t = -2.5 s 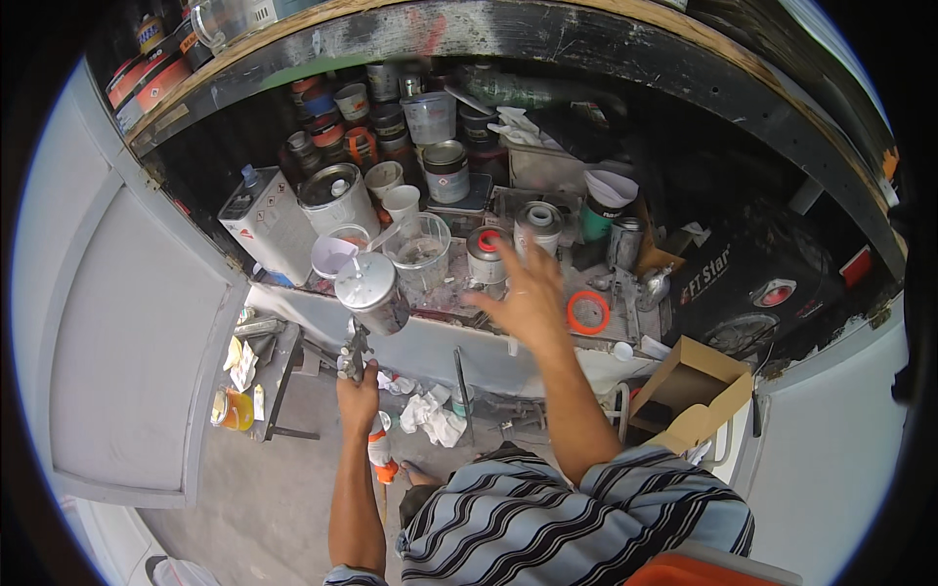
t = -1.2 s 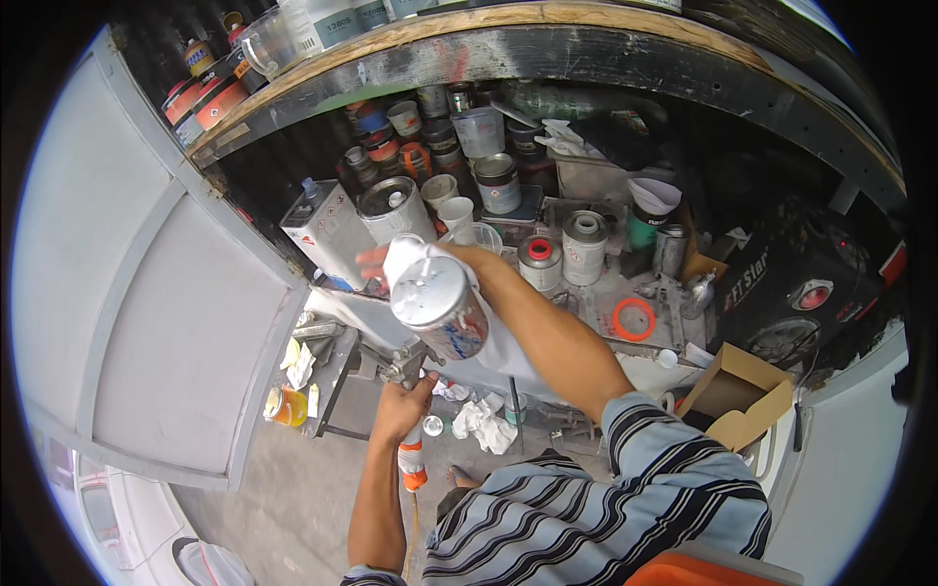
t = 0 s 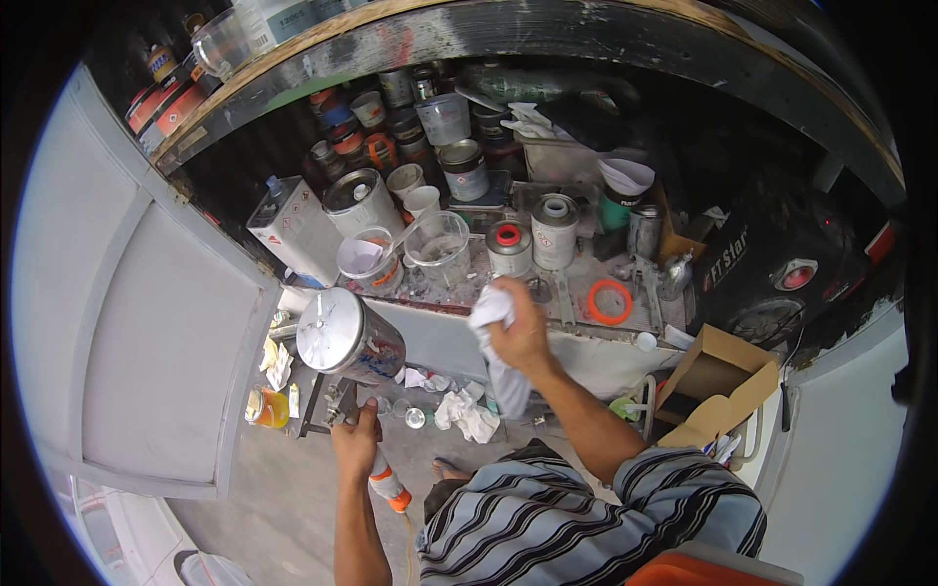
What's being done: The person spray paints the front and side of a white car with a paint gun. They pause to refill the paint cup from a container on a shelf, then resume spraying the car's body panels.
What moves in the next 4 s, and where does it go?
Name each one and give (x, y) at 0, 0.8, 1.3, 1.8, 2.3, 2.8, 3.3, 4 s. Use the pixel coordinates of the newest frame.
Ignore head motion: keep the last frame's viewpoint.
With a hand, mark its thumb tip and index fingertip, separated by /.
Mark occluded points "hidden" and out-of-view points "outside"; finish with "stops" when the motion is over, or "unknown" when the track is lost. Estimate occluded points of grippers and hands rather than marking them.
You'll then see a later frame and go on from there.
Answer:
metal spray gun with paint cup: (352, 363) (299, 391) (217, 518) (197, 579) outside hidden hidden hidden
yellow air hose: (409, 542) outside outside outside outside hidden hidden hidden
left hand: (372, 400)/(363, 387) (320, 442)/(292, 418) (274, 555)/(231, 556) unknown
right hand: (492, 314)/(492, 276) (494, 287)/(500, 257) (259, 580)/(249, 548) outside outside unknown

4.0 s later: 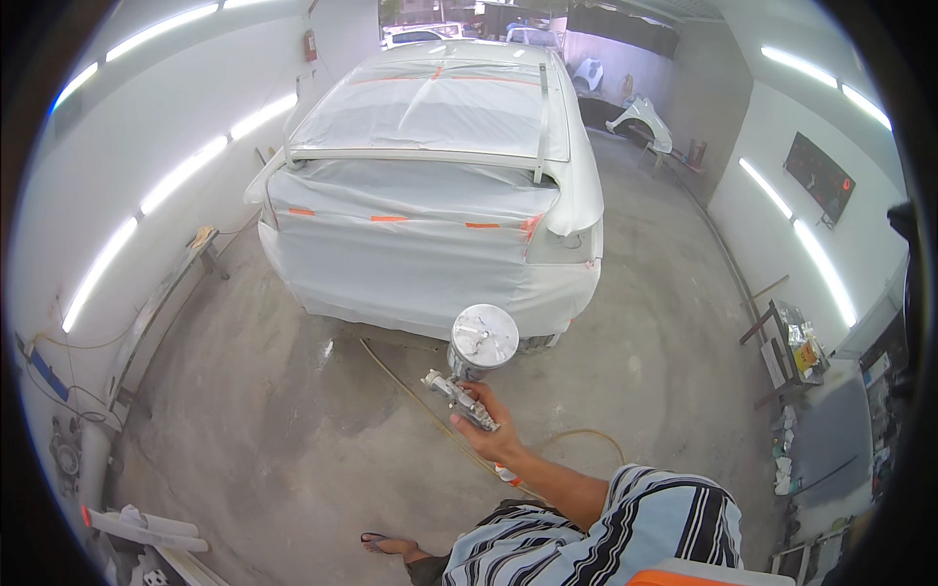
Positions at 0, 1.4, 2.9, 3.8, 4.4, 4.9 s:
metal spray gun with paint cup: (471, 369) (131, 291) (151, 210) (157, 185) (179, 129) (168, 142)
yellow air hose: (586, 432) (162, 300) (151, 192) (166, 166) (202, 178) (235, 164)
left hand: outside (123, 285)/(126, 271) (157, 216)/(165, 218) (162, 192)/(168, 195) (205, 225)/(210, 227) (243, 194)/(244, 195)
right hand: (455, 416)/(461, 386) (134, 316)/(138, 309) (137, 201)/(144, 200) (150, 179)/(159, 179) (179, 129)/(185, 127) (176, 142)/(175, 148)

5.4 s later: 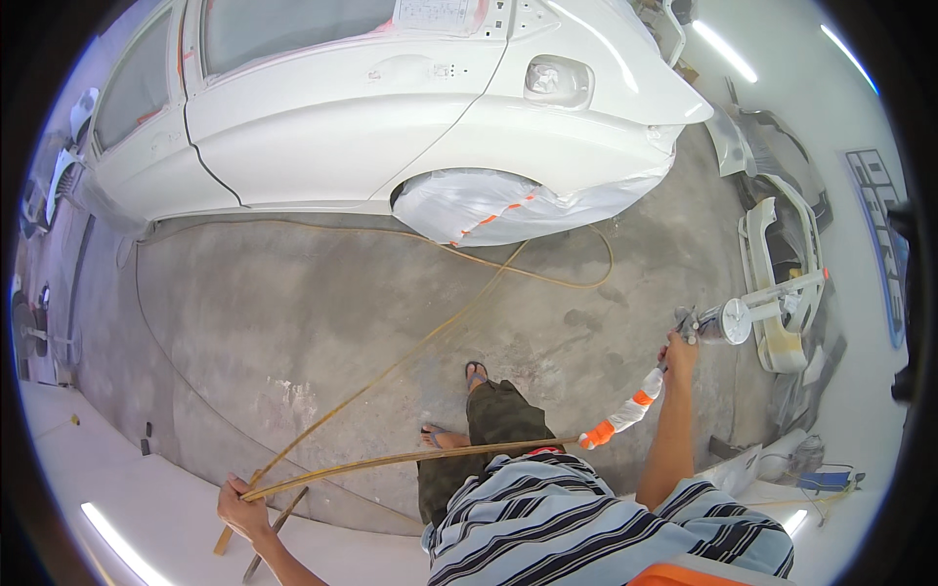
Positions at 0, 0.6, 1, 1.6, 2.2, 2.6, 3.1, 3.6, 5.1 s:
metal spray gun with paint cup: (703, 325) (540, 315) (501, 255) (502, 286) (408, 265) (346, 243) (322, 239) (343, 243) (358, 246)
yellow air hose: (344, 406) (309, 305) (339, 259) (350, 287) (356, 299) (391, 293) (408, 296) (368, 294) (375, 284)
left hand: (230, 475)/(243, 495) (233, 397)/(230, 401) (278, 316)/(284, 325) (299, 292)/(302, 283) (311, 256)/(312, 263) (319, 265)/(325, 275) (323, 265)/(326, 271) (274, 282)/(281, 285) (274, 310)/(262, 311)
right hand: (670, 334)/(678, 324) (514, 307)/(521, 308) (483, 253)/(491, 257) (493, 279)/(505, 284) (393, 262)/(403, 265) (331, 250)/(346, 246) (310, 252)/(325, 244) (323, 250)/(341, 246) (339, 253)/(353, 249)

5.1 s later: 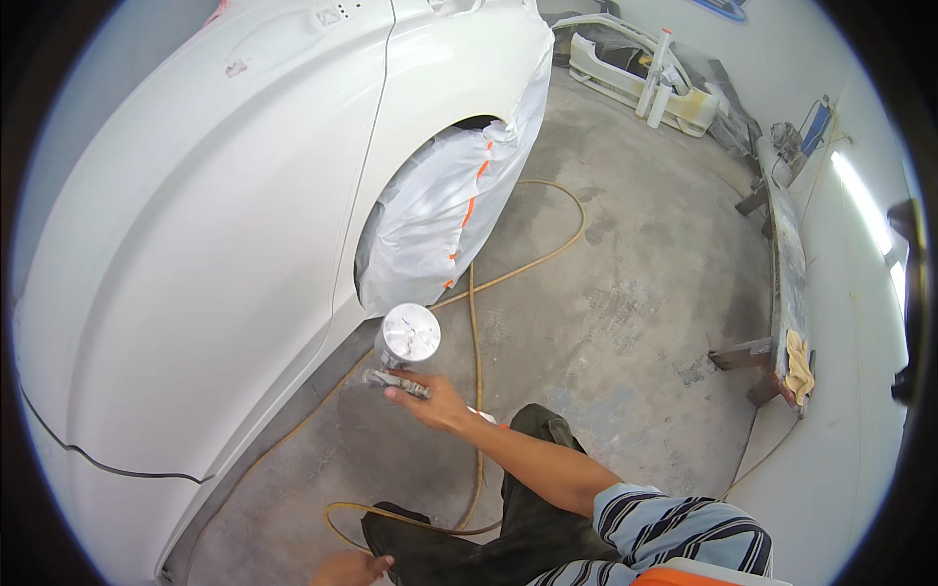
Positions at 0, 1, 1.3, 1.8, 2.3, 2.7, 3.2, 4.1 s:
metal spray gun with paint cup: (399, 360) (841, 237) (838, 203) (797, 114) (732, 52) (684, 33) (637, 17) outside
yellow air hose: (478, 374) (772, 181) (761, 168) (718, 83) (705, 93) (676, 56) (647, 32) (676, 52)
left hand: (393, 559)/(376, 575) (612, 516)/(592, 527) (675, 423)/(658, 442) (690, 187)/(690, 201) (700, 198)/(698, 211) (705, 159)/(706, 169) (625, 61)/(622, 64) (657, 93)/(654, 101)
right hand: (389, 394)/(393, 375) (851, 262)/(832, 235) (847, 219)/(835, 212) (808, 114)/(795, 124) (739, 49)/(729, 61) (690, 38)/(684, 41) (645, 21)/(638, 24) outside

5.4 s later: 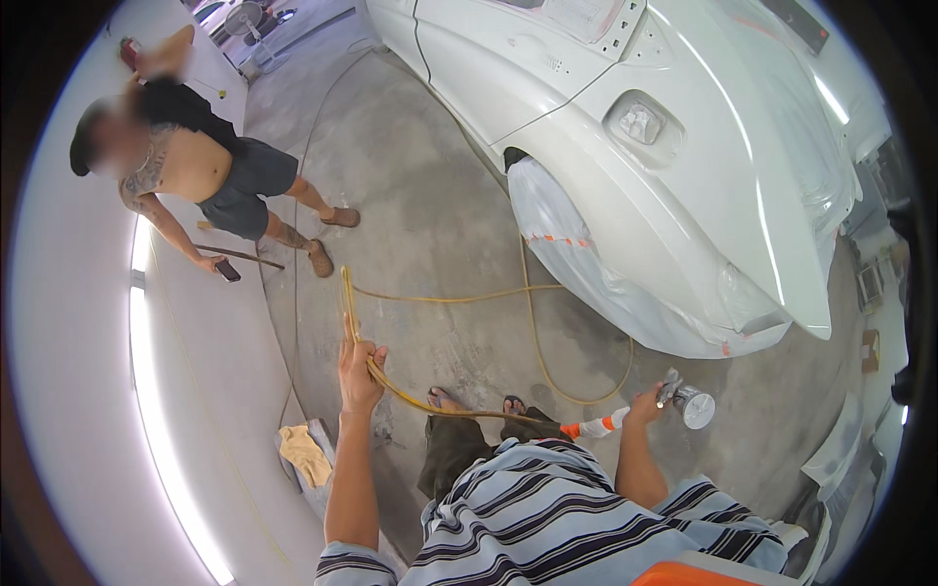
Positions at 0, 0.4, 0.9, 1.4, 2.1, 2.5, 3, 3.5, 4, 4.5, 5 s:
metal spray gun with paint cup: (680, 397) (640, 368) (582, 306) (542, 248) (366, 194) (346, 152) (339, 114) (286, 114) (256, 136) (242, 146) (239, 149)
yellow air hose: (384, 297) (361, 252) (370, 139) (424, 151) (375, 103) (388, 95) (371, 51) (341, 69) (328, 80) (326, 89) (341, 85)
left hand: (385, 351)/(370, 356) (335, 231)/(326, 233) (337, 147)/(331, 151) (318, 164)/(313, 174) (329, 98)/(329, 97) (323, 95)/(327, 98) (329, 69)/(329, 73) (324, 62)/(324, 64) (321, 61)/(322, 62) (314, 76)/(319, 76) (321, 74)/(327, 76)
right hand: (659, 385)/(665, 388) (623, 339)/(626, 346) (572, 278)/(575, 289) (538, 227)/(540, 241) (393, 183)/(393, 186) (368, 144)/(369, 145) (356, 100)/(353, 113) (298, 103)/(290, 115) (265, 129)/(257, 137) (250, 141)/(244, 148) (249, 143)/(244, 151)

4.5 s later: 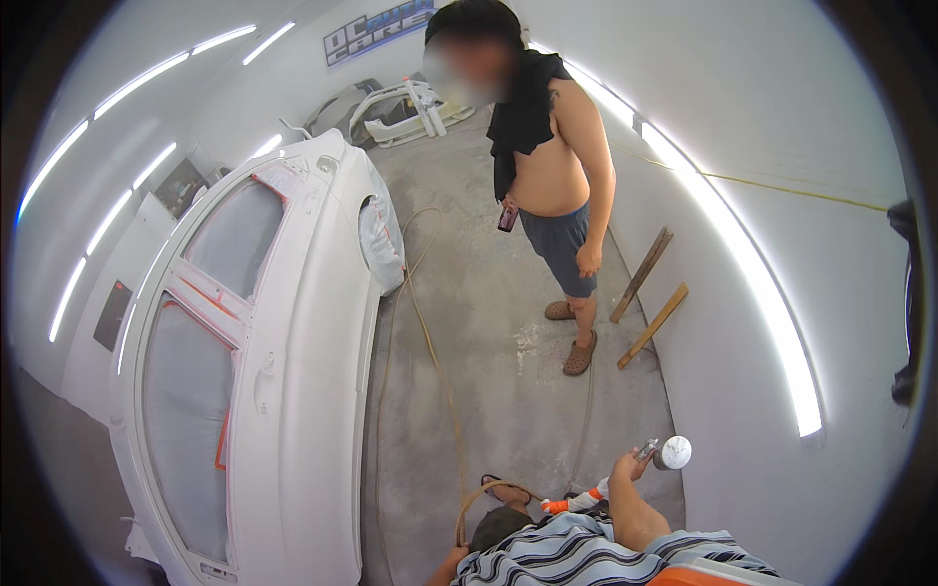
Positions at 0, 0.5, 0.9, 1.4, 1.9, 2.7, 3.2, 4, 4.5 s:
metal spray gun with paint cup: (657, 453) (650, 418) (613, 344) (561, 322) (512, 302) (398, 180) (329, 132) (316, 137) (309, 144)
yellow air hose: (447, 407) (431, 417) (414, 409) (397, 392) (399, 363) (381, 302) (357, 259) (355, 211) (354, 202)
left hand: (470, 541)/(467, 550) (462, 549)/(458, 545) (388, 475)/(396, 469) (242, 404)/(246, 397) (276, 311)/(279, 296) (459, 346)/(455, 342) (443, 373)/(446, 385) (427, 272)/(435, 277) (417, 253)/(422, 257)
right hand: (635, 450)/(653, 448) (626, 420)/(642, 414) (588, 360)/(596, 354) (530, 337)/(534, 336) (496, 324)/(502, 320) (389, 195)/(397, 201) (327, 145)/(328, 143) (315, 145)/(321, 149) (309, 144)/(314, 150)

